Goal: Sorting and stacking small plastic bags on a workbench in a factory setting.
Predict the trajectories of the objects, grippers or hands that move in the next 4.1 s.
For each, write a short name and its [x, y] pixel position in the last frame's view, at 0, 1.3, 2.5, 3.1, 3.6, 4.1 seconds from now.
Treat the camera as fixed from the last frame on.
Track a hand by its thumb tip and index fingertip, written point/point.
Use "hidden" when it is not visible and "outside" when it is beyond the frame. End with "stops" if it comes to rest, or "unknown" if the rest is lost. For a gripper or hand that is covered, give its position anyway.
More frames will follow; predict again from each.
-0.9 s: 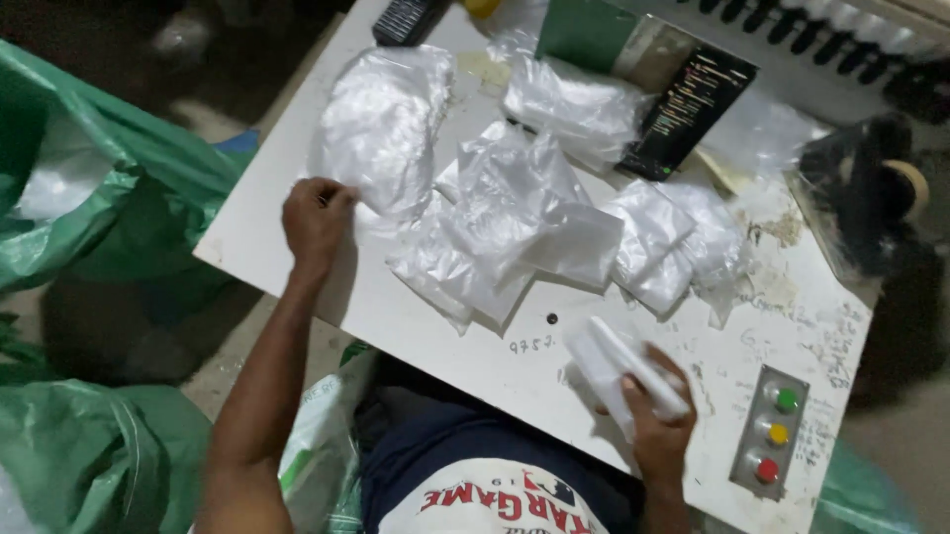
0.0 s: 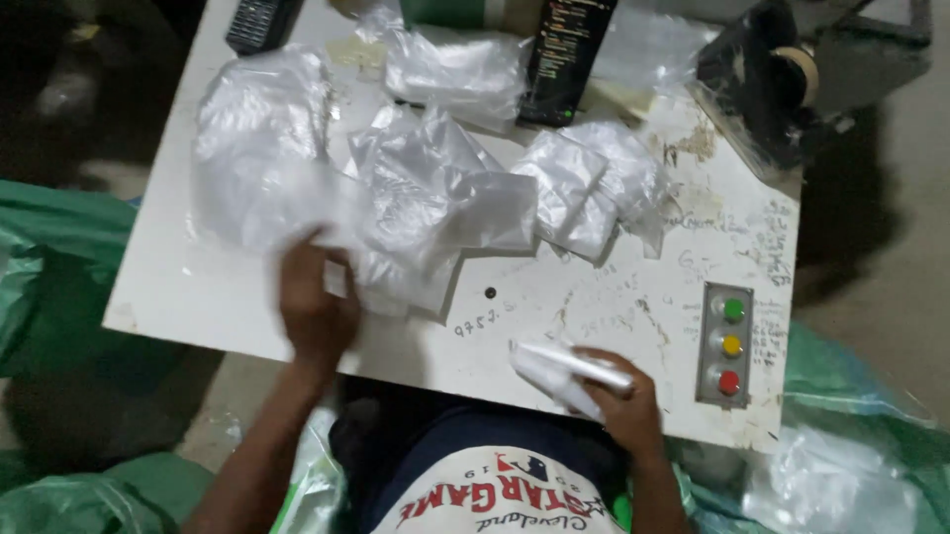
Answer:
folded bundle of white plastic bags: [567, 374] [614, 365] [576, 341] [557, 305] [548, 369] [542, 394]
small clear plastic pouch: [304, 208] [607, 323] [557, 328] [551, 304] [548, 360] [542, 389]
left hand: [338, 253]/[339, 253] [561, 340]/[568, 338] [568, 394]/[568, 335] [587, 359]/[586, 350] [528, 328]/[527, 304] [535, 355]/[527, 354]
right hand: [591, 378]/[589, 349] [625, 385]/[626, 358] [626, 334]/[622, 312] [646, 322]/[659, 286] [585, 336]/[589, 320] [558, 356]/[562, 357]

